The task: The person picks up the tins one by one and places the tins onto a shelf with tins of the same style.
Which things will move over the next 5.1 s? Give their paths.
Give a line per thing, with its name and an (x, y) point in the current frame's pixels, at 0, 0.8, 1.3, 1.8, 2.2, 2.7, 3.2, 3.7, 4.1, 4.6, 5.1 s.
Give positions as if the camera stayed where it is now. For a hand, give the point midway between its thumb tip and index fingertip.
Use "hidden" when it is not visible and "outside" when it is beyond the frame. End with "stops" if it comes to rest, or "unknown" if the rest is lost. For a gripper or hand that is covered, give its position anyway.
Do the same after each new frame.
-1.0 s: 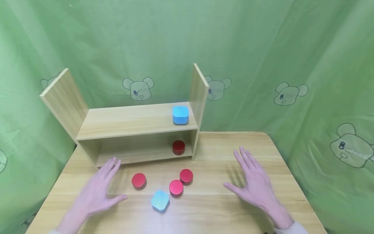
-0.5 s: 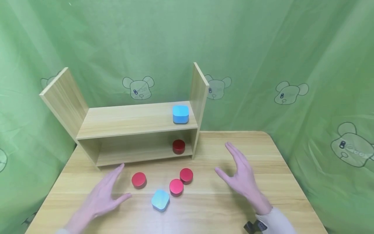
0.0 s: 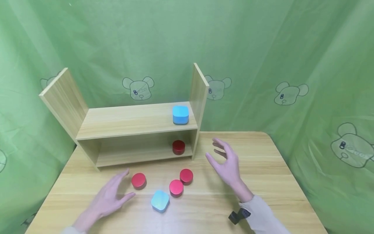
round red tin: (139, 181) (139, 181) (139, 181) (139, 181) (141, 178) (147, 173) (151, 165) (157, 160) (160, 157) (163, 153) (163, 151)
left hand: (142, 180) (145, 180) (148, 179) (150, 180) (151, 178) (157, 172) (161, 164) (168, 159) (171, 156) (173, 153) (174, 151)
right hand: (219, 146) (210, 127) (208, 123) stops

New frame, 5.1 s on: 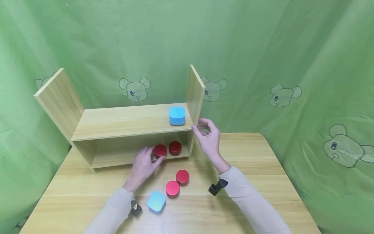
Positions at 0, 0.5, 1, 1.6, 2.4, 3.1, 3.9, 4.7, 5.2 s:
square blue tin: (157, 202) (157, 202) (157, 202) (157, 202) (157, 202) (156, 202) (156, 202) (156, 192) (158, 182)
left hand: (170, 152) (170, 151) (164, 158) (162, 172) (168, 192) (169, 198) (167, 201) (167, 191) (169, 180)

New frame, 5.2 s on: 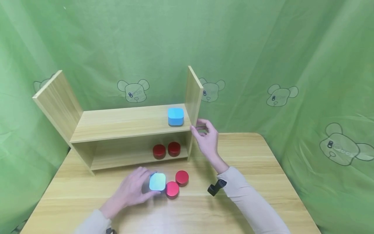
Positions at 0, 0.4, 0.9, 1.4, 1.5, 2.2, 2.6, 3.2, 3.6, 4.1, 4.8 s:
square blue tin: (157, 183) (158, 174) (156, 165) (157, 150) (156, 147) (153, 128) (154, 122) (156, 121) stops
left hand: (169, 181) (168, 172) (166, 164) (167, 149) (167, 146) (163, 129) (164, 124) (167, 121) (167, 119) (167, 118) (161, 119)

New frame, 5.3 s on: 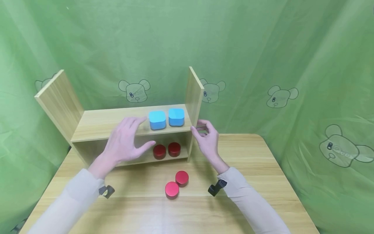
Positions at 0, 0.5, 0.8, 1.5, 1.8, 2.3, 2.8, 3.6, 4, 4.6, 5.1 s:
round red tin: (172, 190) (172, 190) (172, 190) (172, 190) (172, 190) (172, 190) (172, 190) (171, 190) (166, 185) (155, 176) (146, 169)
left hand: (161, 130) (166, 148) (170, 158) (178, 179) (180, 184) (182, 187) (183, 188) (182, 188) (177, 183) (166, 174) (158, 167)

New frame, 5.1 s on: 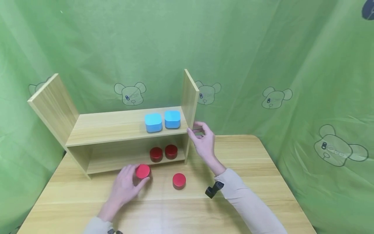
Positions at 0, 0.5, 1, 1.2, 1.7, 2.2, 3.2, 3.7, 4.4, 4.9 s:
round red tin: (143, 172) (139, 165) (139, 162) (139, 160) (140, 158) stops
left hand: (154, 170) (150, 164) (151, 160) (150, 159) (152, 157) (152, 156) (165, 168) (180, 176) (187, 179) (189, 178)

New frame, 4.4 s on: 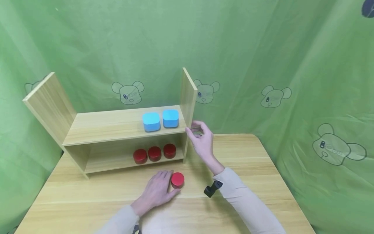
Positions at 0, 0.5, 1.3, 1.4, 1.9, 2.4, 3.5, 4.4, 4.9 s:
round red tin: (178, 180) (177, 180) (176, 181) (173, 180) (166, 180) (152, 178) (129, 170) (123, 164) (124, 161)
left hand: (186, 178) (187, 177) (185, 179) (184, 179) (176, 179) (163, 176) (140, 169) (135, 163) (135, 161)

